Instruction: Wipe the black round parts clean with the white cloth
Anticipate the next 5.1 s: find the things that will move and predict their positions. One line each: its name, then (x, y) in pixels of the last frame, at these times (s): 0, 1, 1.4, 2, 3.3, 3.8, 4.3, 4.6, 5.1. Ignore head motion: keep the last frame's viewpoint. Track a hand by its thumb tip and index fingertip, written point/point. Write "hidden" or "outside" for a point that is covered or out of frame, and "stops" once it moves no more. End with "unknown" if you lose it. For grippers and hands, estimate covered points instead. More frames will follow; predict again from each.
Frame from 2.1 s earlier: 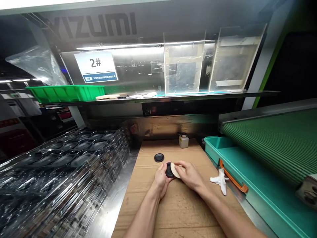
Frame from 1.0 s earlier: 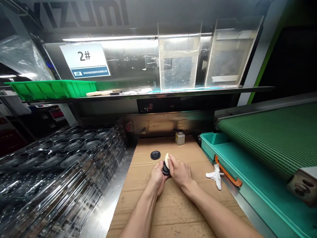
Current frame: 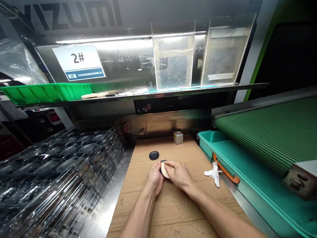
black round plastic cap: (163, 167) (162, 170) (163, 165) (171, 164) (162, 166) (161, 164) (166, 162) (166, 162) (160, 174)
round white wiping pad: (164, 170) (164, 168) (173, 162) (175, 158) (170, 160) (175, 160) stops
left hand: (161, 161)/(165, 160) (162, 162)/(165, 161) (157, 160)/(164, 158) (178, 172)/(164, 153) (157, 160)/(164, 161) (157, 160)/(165, 159) (173, 168)/(158, 152) (172, 167)/(161, 153) (167, 173)/(159, 165)
right hand: (168, 167)/(164, 163) (169, 163)/(166, 159) (177, 159)/(175, 156) (176, 159)/(174, 157) (172, 162)/(171, 157) (177, 159)/(176, 156) stops

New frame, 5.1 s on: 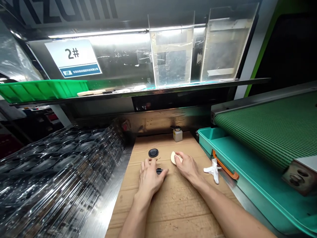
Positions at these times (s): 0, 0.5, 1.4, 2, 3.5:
black round plastic cap: (158, 171) hidden hidden hidden (144, 202)
round white wiping pad: (174, 157) (173, 158) (178, 151) (176, 155) (176, 156)
left hand: (165, 170)/(158, 163) (158, 173)/(156, 177) (168, 174)/(164, 174) (167, 174)/(162, 175) (137, 198)/(137, 188)

